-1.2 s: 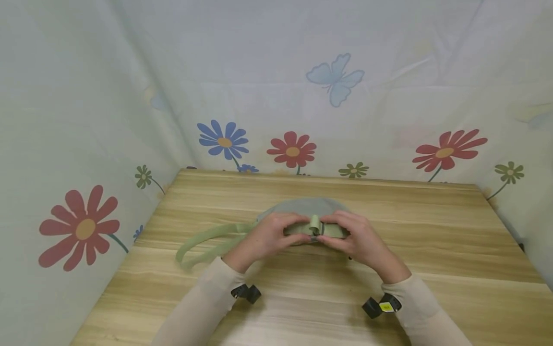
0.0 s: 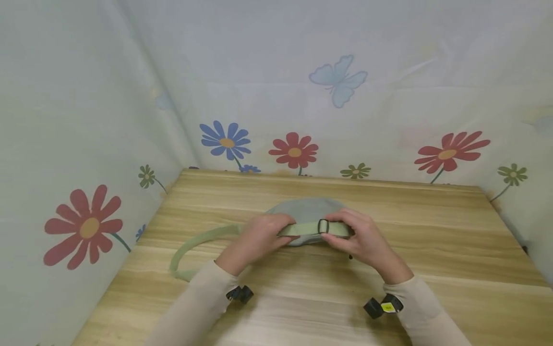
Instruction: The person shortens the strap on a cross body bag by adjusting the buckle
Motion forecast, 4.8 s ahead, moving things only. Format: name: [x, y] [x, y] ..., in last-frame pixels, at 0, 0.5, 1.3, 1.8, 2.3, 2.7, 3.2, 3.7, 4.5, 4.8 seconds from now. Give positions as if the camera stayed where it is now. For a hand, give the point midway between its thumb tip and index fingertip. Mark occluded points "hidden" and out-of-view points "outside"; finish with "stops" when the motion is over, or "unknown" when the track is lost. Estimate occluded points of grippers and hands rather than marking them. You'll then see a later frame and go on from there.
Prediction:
gray-green crossbody bag with strap: [308, 215] [312, 215] [311, 215] [311, 215] [314, 216] [319, 214] [320, 213] [317, 211] [313, 215] [311, 217]
left hand: [291, 230] [294, 231] [266, 230] [245, 226] [238, 223] [241, 219] [244, 216] [240, 214] [245, 229] [244, 235]
right hand: [317, 228] [314, 235] [350, 226] [383, 223] [400, 228] [402, 221] [405, 224] [405, 222] [391, 235] [383, 246]

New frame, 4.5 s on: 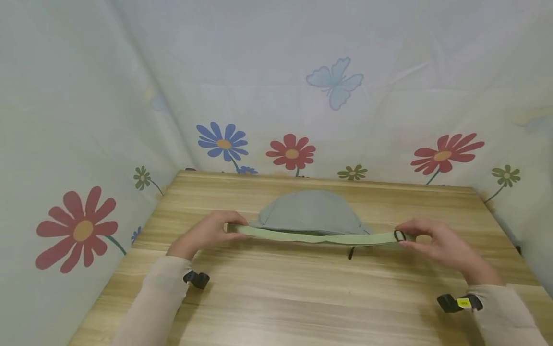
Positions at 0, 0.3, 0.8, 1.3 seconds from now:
left hand: [243, 230] [242, 237] [241, 240] [244, 242]
right hand: [388, 236] [381, 247] [381, 257] [387, 254]

